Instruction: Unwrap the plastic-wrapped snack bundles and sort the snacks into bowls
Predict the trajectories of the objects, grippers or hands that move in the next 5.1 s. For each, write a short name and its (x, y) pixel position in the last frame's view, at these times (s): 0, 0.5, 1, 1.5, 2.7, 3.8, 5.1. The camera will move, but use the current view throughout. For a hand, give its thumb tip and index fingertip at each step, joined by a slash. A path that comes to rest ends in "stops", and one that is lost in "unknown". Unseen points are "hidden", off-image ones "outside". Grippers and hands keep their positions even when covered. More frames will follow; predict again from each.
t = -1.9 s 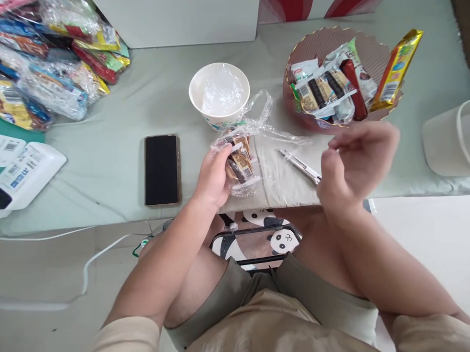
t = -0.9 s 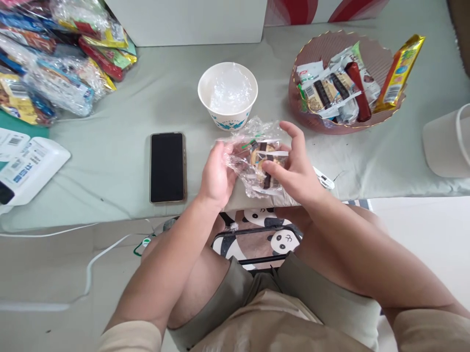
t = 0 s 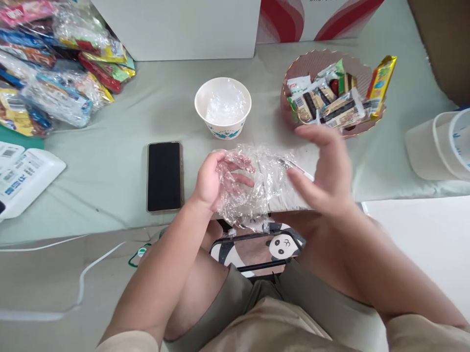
clear plastic wrap: (253, 186) (250, 188) (262, 155) (261, 144) (256, 151) (244, 201) (249, 190)
left hand: (226, 148)/(243, 160) (220, 144)/(228, 156) (201, 123)/(204, 151) (238, 188)/(223, 150) (205, 170)/(199, 160) (229, 174)/(221, 158) (241, 185)/(242, 169)
right hand: (280, 176)/(292, 133) (280, 152)/(280, 164) (326, 132)/(322, 139) (299, 137)/(297, 146) (320, 143)/(339, 119) (268, 191)/(260, 165) (254, 181)/(257, 158)

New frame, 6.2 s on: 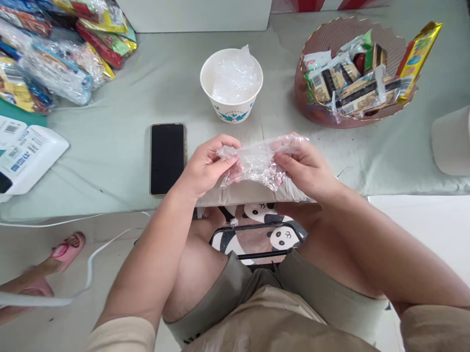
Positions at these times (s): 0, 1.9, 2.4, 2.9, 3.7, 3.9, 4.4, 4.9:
clear plastic wrap: (257, 161) hidden hidden hidden hidden (222, 87) stops
clear plastic wrap: (59, 73) (59, 73) (59, 73) (59, 73) (184, 107) (241, 159) (259, 150) (253, 145)
blue and silver snack packets: (61, 75) (61, 75) (61, 75) (61, 75) (183, 107) (239, 159) (257, 150) (251, 145)
white utility knife: (320, 168) (320, 168) (320, 168) hidden hidden hidden (321, 154) (265, 159)
left hand: (245, 161)/(238, 153) (143, 118)/(143, 134) (112, 126)/(104, 133) (93, 128)/(79, 139) (114, 115)/(114, 97) (224, 164)/(214, 125) (254, 162)/(256, 135) (253, 156)/(248, 134)

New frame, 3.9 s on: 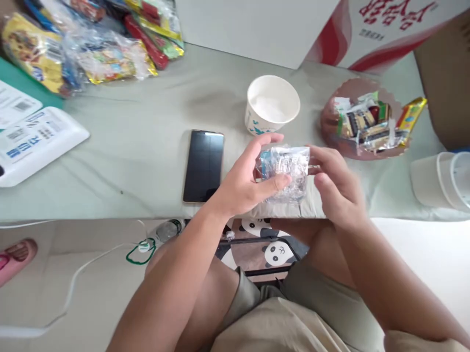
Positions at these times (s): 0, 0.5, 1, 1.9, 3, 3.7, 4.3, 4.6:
clear plastic wrap: (285, 173) (288, 166) (283, 161) (282, 161) (285, 162) (292, 162) (285, 165) (280, 156)
blue and silver snack packets: (283, 173) (286, 166) (281, 160) (280, 161) (283, 161) (287, 160) (279, 165) (276, 162)
white utility knife: hidden (339, 177) (301, 176) (325, 173) (358, 177) stops
left hand: (289, 177)/(282, 141) (291, 177)/(298, 154) (292, 172)/(293, 152) (290, 156)/(285, 144) (304, 152)/(297, 149) (307, 154)/(300, 152) (312, 159)/(298, 144) (303, 147)/(285, 141)
right hand: (309, 173)/(303, 153) (329, 183)/(341, 183) (302, 181)/(294, 192) (324, 173)/(321, 165) (300, 166)/(303, 166) (317, 153)/(316, 158) (336, 156)/(326, 133) (303, 175)/(305, 159)

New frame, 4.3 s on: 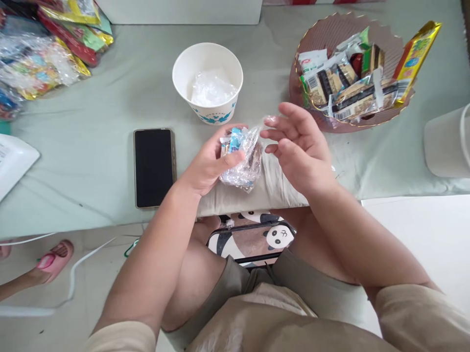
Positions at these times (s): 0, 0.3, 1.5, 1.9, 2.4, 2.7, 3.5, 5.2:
clear plastic wrap: (246, 156) (241, 146) (260, 138) (242, 135) (239, 134) (238, 151) (253, 142) (269, 115)
blue and silver snack packets: (240, 156) (240, 153) (250, 170) (246, 152) (240, 148) (236, 144) (256, 164) (269, 162)
left hand: (248, 152)/(246, 132) (239, 137)/(231, 131) (256, 149)/(248, 148) (245, 132)/(239, 129) (235, 127)/(229, 128) (217, 118)/(218, 123) (248, 138)/(231, 145) unknown
right hand: (279, 144)/(272, 112) (251, 170)/(249, 151) (308, 112)/(299, 110) (253, 166)/(253, 170) (256, 169)/(247, 164) (265, 176)/(254, 183) (258, 166)/(260, 152) (278, 136)/(256, 139)

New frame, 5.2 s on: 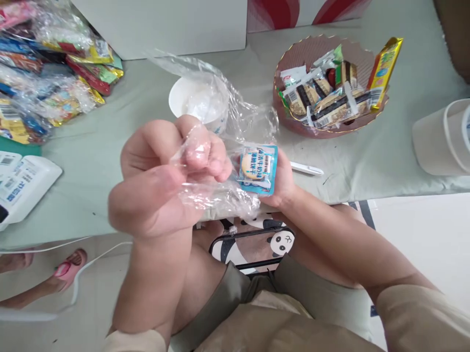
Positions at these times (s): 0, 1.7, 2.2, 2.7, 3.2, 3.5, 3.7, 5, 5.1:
clear plastic wrap: (220, 142) (134, 139) (187, 148) (198, 155) (220, 152) (223, 130) (223, 131) (223, 129) (224, 134)
blue and silver snack packets: (257, 169) (272, 174) (334, 26) (298, 71) stops
left hand: (203, 174)/(163, 183) (42, 124)/(38, 119) (141, 106)/(145, 124) (152, 105)/(145, 121) (123, 85)/(197, 116) (166, 98)/(172, 115) (156, 96)/(165, 122) (170, 123)/(168, 136) (156, 121)/(154, 130)
right hand: (266, 145)/(245, 149) (292, 148)/(261, 150) (302, 76)/(310, 11) (247, 197)/(230, 80) (259, 119)/(259, 133) (285, 121)/(279, 129) (279, 126)/(278, 114) (311, 101)/(319, 130) (305, 104)/(318, 134)

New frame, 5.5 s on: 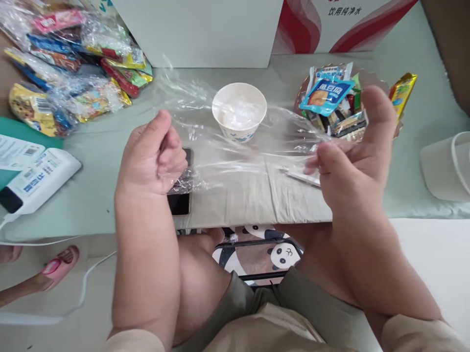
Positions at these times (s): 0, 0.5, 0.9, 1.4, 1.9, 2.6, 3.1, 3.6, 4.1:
clear plastic wrap: (242, 142) (244, 137) (229, 146) (240, 191) (253, 144) (263, 139) (266, 151) (260, 167) (264, 162)
left hand: (173, 97)/(171, 143) (180, 119)/(157, 123) (200, 148)/(174, 102) (230, 158)/(226, 128) (274, 169)/(265, 165) (250, 152)/(233, 101) (254, 164)/(251, 164) (263, 156)/(248, 142) (258, 162)/(251, 156)
right hand: (316, 142)/(348, 107) (335, 134)/(352, 104) (290, 180)/(292, 161) (250, 186)/(249, 199) (287, 147)/(273, 153) (291, 148)/(286, 130) (281, 160)/(287, 164) (272, 160)/(278, 154) (275, 154)/(276, 153)

